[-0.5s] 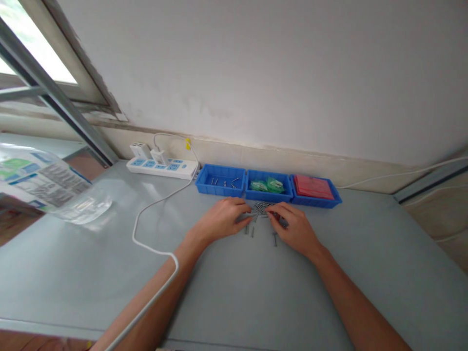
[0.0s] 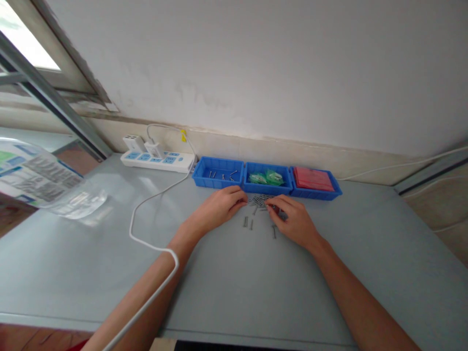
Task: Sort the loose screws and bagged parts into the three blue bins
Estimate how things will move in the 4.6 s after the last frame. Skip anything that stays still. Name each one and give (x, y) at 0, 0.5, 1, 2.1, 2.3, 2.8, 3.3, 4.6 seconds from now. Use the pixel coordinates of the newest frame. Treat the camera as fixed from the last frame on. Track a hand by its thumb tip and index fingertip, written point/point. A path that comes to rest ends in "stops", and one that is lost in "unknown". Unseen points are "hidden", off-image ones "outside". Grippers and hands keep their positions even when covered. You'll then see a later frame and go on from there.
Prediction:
small metal screw: (249, 202) (251, 191) (233, 173) hidden hidden hidden hidden hidden
pair of small metal screws: (246, 221) (246, 221) (246, 221) (247, 203) (246, 202) (248, 203) (251, 193) hidden
left hand: (245, 203)/(247, 206) (246, 193)/(248, 193) (234, 183)/(236, 181) (245, 206)/(251, 206) (246, 205)/(251, 205) (248, 204)/(253, 205) (254, 196)/(254, 195) (252, 214)/(257, 212)
right hand: (270, 207)/(263, 206) (269, 208)/(263, 207) (269, 208)/(263, 206) (270, 207)/(264, 205) (270, 207)/(264, 205) (271, 207)/(264, 206) (270, 208)/(263, 206) (278, 226)/(276, 226)

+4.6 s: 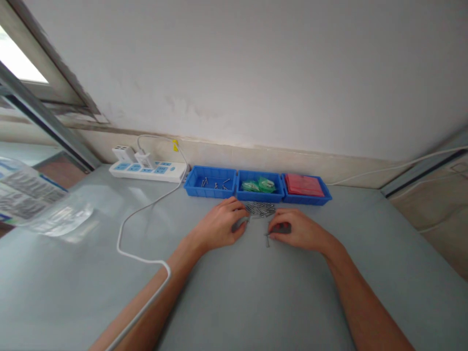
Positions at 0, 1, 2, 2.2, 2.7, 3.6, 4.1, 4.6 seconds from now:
small metal screw: (267, 234) (260, 209) hidden hidden hidden hidden hidden hidden
small metal screw: hidden hidden (271, 224) (273, 218) (266, 214) (262, 223) (258, 215) (229, 190)
left hand: (245, 223)/(250, 221) (254, 214)/(253, 215) (255, 219)/(254, 221) (254, 216)/(254, 215) (249, 212)/(250, 212) (251, 215)/(253, 215) (259, 220)/(261, 216) (229, 191)/(231, 187)
right hand: (271, 234)/(269, 234) (262, 209)/(262, 204) (276, 224)/(275, 228) (274, 221)/(274, 224) (268, 218)/(267, 218) (263, 223)/(262, 225) (260, 213)/(261, 212) (260, 214)/(259, 214)

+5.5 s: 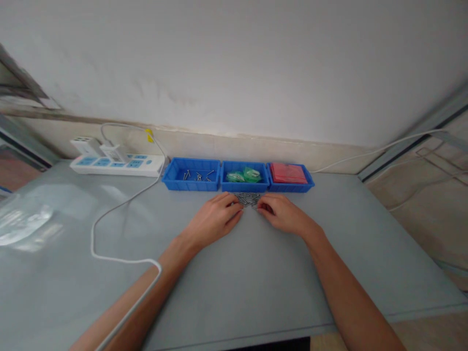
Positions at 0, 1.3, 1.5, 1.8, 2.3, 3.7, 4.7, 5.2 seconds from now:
small metal screw: hidden (239, 206) (225, 185) (211, 174) hidden hidden hidden hidden
left hand: (243, 213)/(243, 213) (237, 210)/(237, 210) (221, 190)/(221, 190) (209, 181)/(209, 179) (223, 198)/(225, 198) (229, 199)/(228, 199) (216, 209)/(220, 211) (232, 208)/(238, 198)
right hand: (261, 210)/(259, 213) (246, 207)/(242, 208) (247, 205)/(242, 203) (241, 209)/(235, 207) (232, 209)/(230, 210) (245, 195)/(246, 190) (234, 209)/(233, 209) (243, 202)/(239, 206)

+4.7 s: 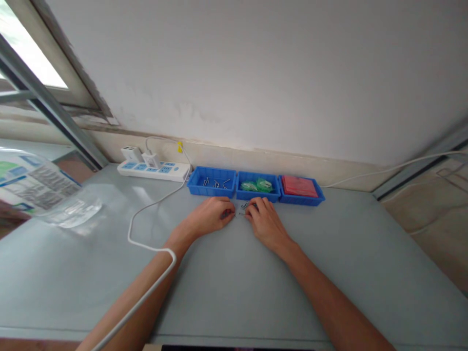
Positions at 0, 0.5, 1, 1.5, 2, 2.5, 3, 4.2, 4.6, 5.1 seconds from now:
small metal screw: hidden hidden hidden (231, 224) (231, 224) (231, 224) (257, 202) hidden hidden hidden
small metal screw: hidden hidden hidden hidden hidden hidden hidden (246, 208) (261, 199) (250, 205)
left hand: (231, 215)/(233, 217) (245, 214)/(251, 206) (247, 215)/(247, 216) (222, 182)/(223, 176) (223, 211)/(227, 212) (223, 224)/(226, 226) (242, 214)/(246, 204) (230, 201)/(232, 203) (241, 211)/(244, 209) (241, 208)/(240, 209)
right hand: (246, 215)/(246, 215) (255, 210)/(252, 213) (253, 213)/(250, 213) (256, 209)/(250, 205) (249, 216)/(242, 214) (234, 230)/(233, 231) (257, 201)/(258, 198) (247, 209)/(246, 212) (263, 196)/(264, 195) (254, 206)/(253, 201)

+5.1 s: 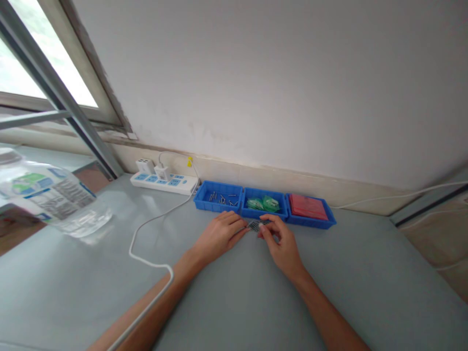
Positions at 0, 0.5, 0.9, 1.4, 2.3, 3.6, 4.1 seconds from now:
small metal screw: (257, 224) (241, 214) hidden hidden hidden hidden hidden
small metal screw: hidden hidden (254, 235) (265, 224) (235, 206) hidden hidden
small metal screw: hidden hidden hidden hidden hidden (268, 223) (258, 228)
left hand: (247, 228)/(246, 228) (241, 220)/(243, 216) (247, 232)/(250, 229) (248, 230)/(254, 225) (234, 211)/(235, 210) (250, 231)/(256, 224) (253, 235)/(251, 237)
right hand: (261, 226)/(259, 220) (269, 232)/(263, 230) (259, 233)/(256, 235) (265, 222)/(265, 223) (272, 222)/(269, 219) (270, 220)/(268, 216) (262, 226)/(260, 221)

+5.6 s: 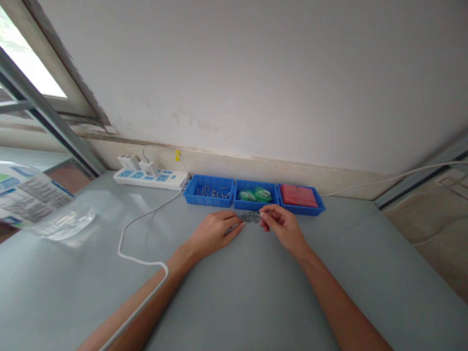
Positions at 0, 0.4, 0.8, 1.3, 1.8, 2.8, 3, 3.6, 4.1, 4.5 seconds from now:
small metal screw: (259, 214) (251, 221) (250, 223) (230, 199) hidden hidden hidden hidden hidden hidden
small metal screw: hidden hidden hidden hidden hidden (268, 217) (255, 218) (224, 194) hidden hidden
left hand: (244, 226)/(243, 228) (246, 229)/(247, 228) (247, 230)/(246, 229) (230, 204)/(228, 200) (246, 227)/(245, 225) (245, 226)/(246, 224) (248, 227)/(250, 217) (224, 201)/(223, 198) (239, 218)/(242, 212) (240, 220)/(243, 214)
right hand: (261, 214)/(261, 214) (254, 218)/(254, 213) (253, 219)/(252, 213) (271, 216)/(268, 215) (273, 225)/(271, 226) (267, 217)/(268, 220) (257, 218)/(258, 213) (259, 220)/(256, 220) (264, 223)/(263, 223) (265, 217)/(266, 221)

